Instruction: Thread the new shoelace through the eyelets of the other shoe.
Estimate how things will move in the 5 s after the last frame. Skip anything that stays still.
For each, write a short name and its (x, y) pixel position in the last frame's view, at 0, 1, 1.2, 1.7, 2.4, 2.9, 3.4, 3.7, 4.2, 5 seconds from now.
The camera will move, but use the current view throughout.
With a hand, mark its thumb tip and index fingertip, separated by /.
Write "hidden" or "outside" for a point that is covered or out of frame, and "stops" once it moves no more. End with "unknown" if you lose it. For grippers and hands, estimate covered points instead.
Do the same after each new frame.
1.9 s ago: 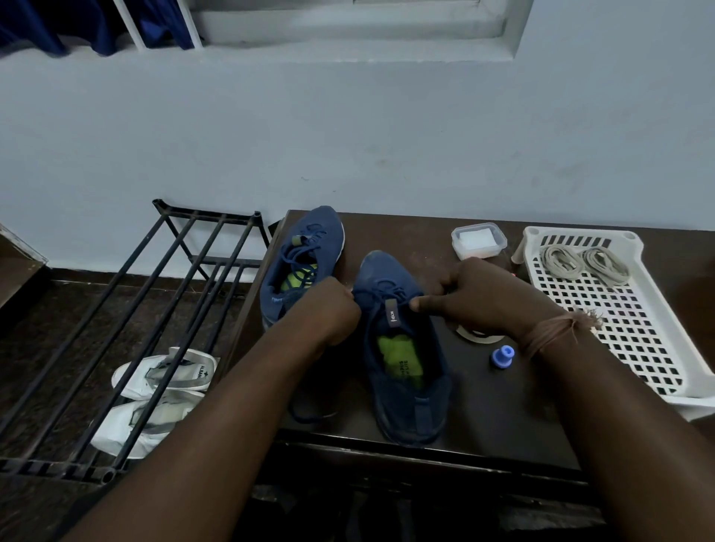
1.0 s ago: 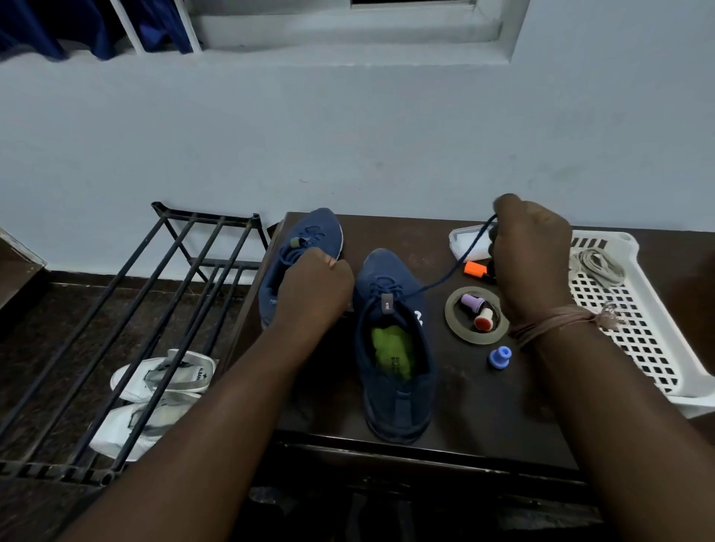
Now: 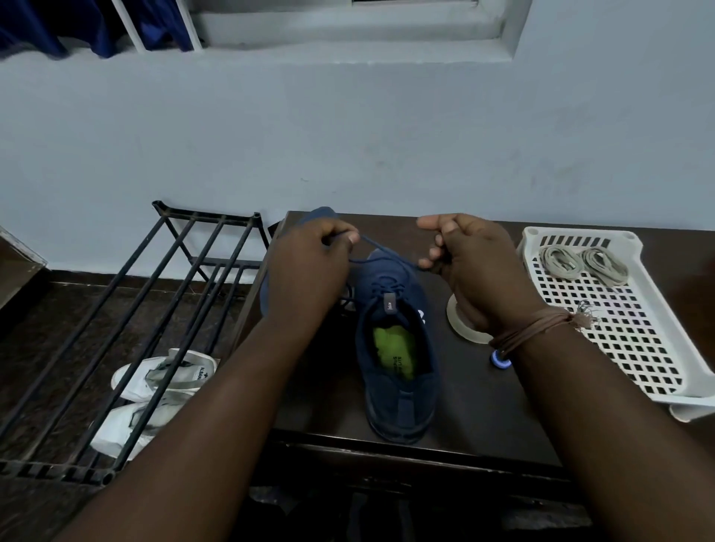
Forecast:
dark blue shoelace: (391, 255) (412, 301) (415, 304) (418, 304) (418, 304) (418, 305) (417, 301) (430, 295) (428, 295) (392, 293)
left hand: (349, 230)/(357, 232) (404, 280)/(401, 294) (404, 298)/(402, 311) (409, 299)/(406, 310) (405, 302)/(403, 310) (405, 302)/(400, 314) (411, 298)/(403, 295) (345, 276)/(365, 261) (355, 296)/(357, 312) (328, 295)/(313, 300)
right hand: (445, 224)/(419, 226) (417, 287)/(419, 290) (432, 303)/(426, 305) (428, 304)/(430, 303) (428, 303)/(430, 300) (422, 304)/(425, 301) (425, 303)/(427, 307) (524, 209)/(519, 207) (493, 235)/(495, 242) (448, 297)/(458, 309)

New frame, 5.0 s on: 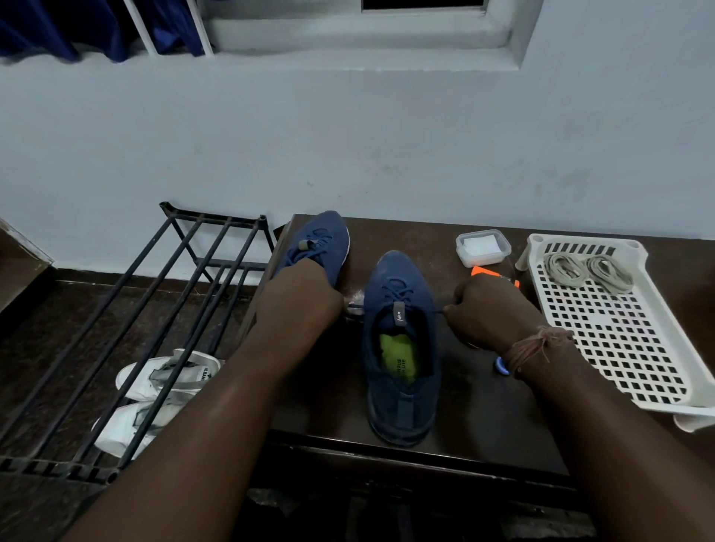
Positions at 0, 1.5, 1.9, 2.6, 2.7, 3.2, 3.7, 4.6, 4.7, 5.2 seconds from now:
dark blue shoelace: (398, 297) (404, 296) (402, 293) (402, 294) (403, 294) (399, 294) (400, 294) (380, 307) (377, 310) (377, 312)
left hand: (333, 298)/(319, 303) (389, 286)/(385, 293) (399, 274)/(382, 313) (404, 305)/(378, 324) (403, 305)/(376, 324) (391, 301)/(392, 311) (405, 307)/(399, 310) (374, 311)/(373, 315) (368, 313)/(367, 314) (370, 315)/(370, 315)
right hand: (454, 302)/(463, 314) (420, 290)/(440, 303) (422, 288)/(415, 297) (413, 303)/(420, 315) (417, 303)/(422, 315) (417, 300)/(420, 317) (413, 302)/(409, 308) (404, 302)/(403, 315) (400, 304)/(399, 318) (387, 312)/(390, 328)

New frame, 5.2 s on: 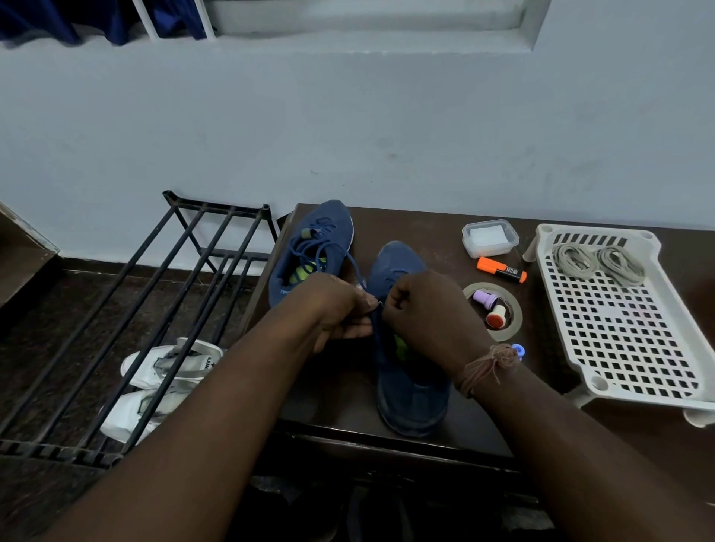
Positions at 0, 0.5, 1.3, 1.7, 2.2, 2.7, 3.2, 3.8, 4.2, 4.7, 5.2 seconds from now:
dark blue shoelace: (380, 302) (378, 300) (393, 291) (365, 299) (398, 285) (393, 282) (385, 275) (393, 267) (393, 278) (399, 282) (404, 285)
left hand: (373, 305)/(373, 305) (365, 300)/(377, 306) (383, 294)/(360, 321) (322, 218)/(319, 241) (380, 263)/(374, 285) (398, 210)/(414, 228) (349, 231)/(331, 264) (347, 198)/(338, 244) (346, 236)/(330, 230) (384, 262)/(389, 274) (399, 291)/(394, 306)
right hand: (390, 302)/(393, 318) (391, 294)/(391, 311) (417, 319)/(431, 306) (426, 317)/(438, 317) (427, 312)/(437, 318) (411, 218)/(400, 255) (469, 221)/(450, 235) (424, 285)/(426, 295) (440, 272)/(418, 279) (395, 301)/(431, 316) (407, 296)/(422, 301)

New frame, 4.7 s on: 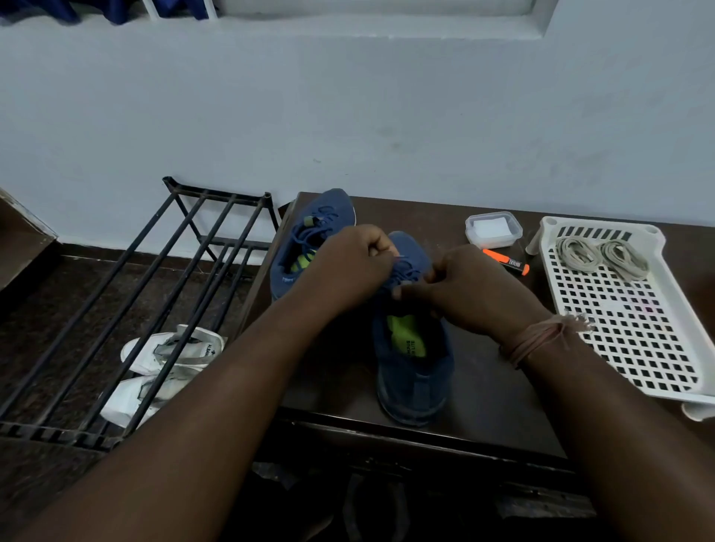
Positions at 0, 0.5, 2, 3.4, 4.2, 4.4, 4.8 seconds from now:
dark blue shoelace: (402, 272) (407, 274) (435, 269) (442, 261) (415, 272) (426, 284) (432, 296)
left hand: (387, 250)/(393, 263) (402, 280)/(396, 295) (372, 241)/(374, 257) (418, 248)/(423, 197) (394, 242)/(404, 248) (426, 272)/(421, 278) (422, 291)/(422, 299)
right hand: (398, 290)/(434, 306) (410, 285)/(425, 291) (488, 215)/(491, 221) (433, 222)/(412, 229) (426, 309)/(445, 310) (436, 308)/(447, 312) (456, 302)/(453, 311)

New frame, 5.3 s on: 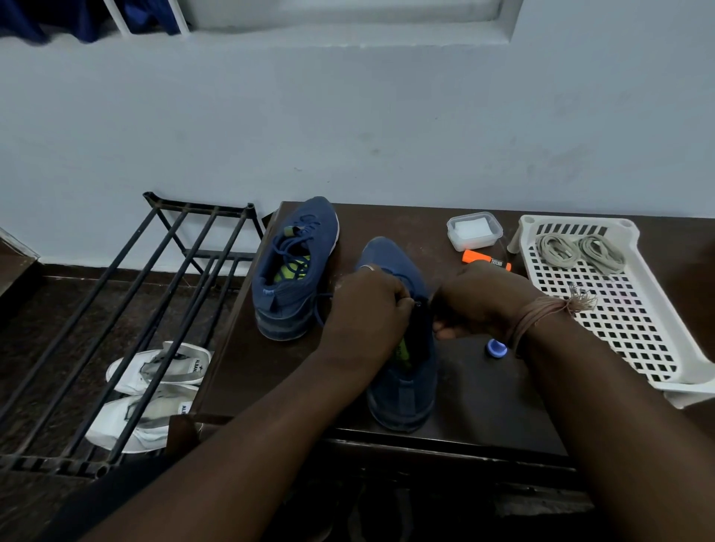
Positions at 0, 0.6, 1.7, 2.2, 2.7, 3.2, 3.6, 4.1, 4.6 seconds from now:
dark blue shoelace: (418, 300) (420, 298) (418, 302) (390, 289) (389, 288) (402, 309) (410, 317) (409, 267) (406, 260)
left hand: (408, 295)/(403, 305) (411, 296)/(405, 302) (357, 280)/(352, 296) (357, 294)/(344, 306) (347, 298)/(339, 313) (368, 173)/(404, 196) (358, 68)/(404, 81) outside outside
right hand: (440, 303)/(436, 313) (428, 296)/(426, 306) (436, 250)/(451, 261) unknown

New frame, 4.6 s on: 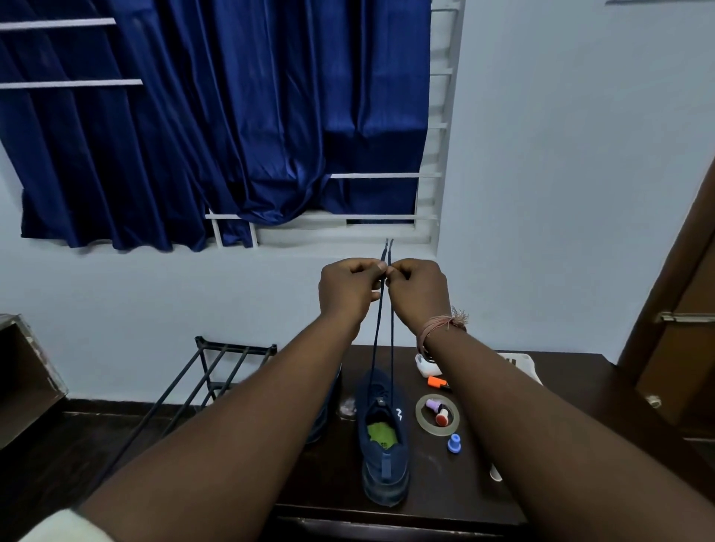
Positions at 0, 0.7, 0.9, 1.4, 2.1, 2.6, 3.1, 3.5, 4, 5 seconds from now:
blue sneaker with green insole: (382, 436) (382, 436) (379, 451) (381, 433) stops
dark blue shoelace: (382, 371) (365, 359) (362, 341) (382, 317) (376, 392) (381, 394) (371, 392) (380, 398) stops
left hand: (380, 267)/(384, 267) (355, 341)/(362, 344) (350, 316)/(359, 319) (357, 284)/(361, 283) (361, 397)/(365, 407) (383, 393)/(378, 413) (374, 390)/(371, 394) (379, 392)/(382, 393) (371, 429)/(369, 436) (369, 419)/(368, 417)
right hand: (394, 271)/(387, 285) (370, 377)/(356, 372) (358, 389)/(354, 402) (360, 369)/(357, 371) (389, 379)/(381, 380) (386, 385)/(382, 386) (379, 391)/(379, 403) (385, 403)/(382, 407) (381, 426)/(379, 417) (383, 430)/(403, 402)

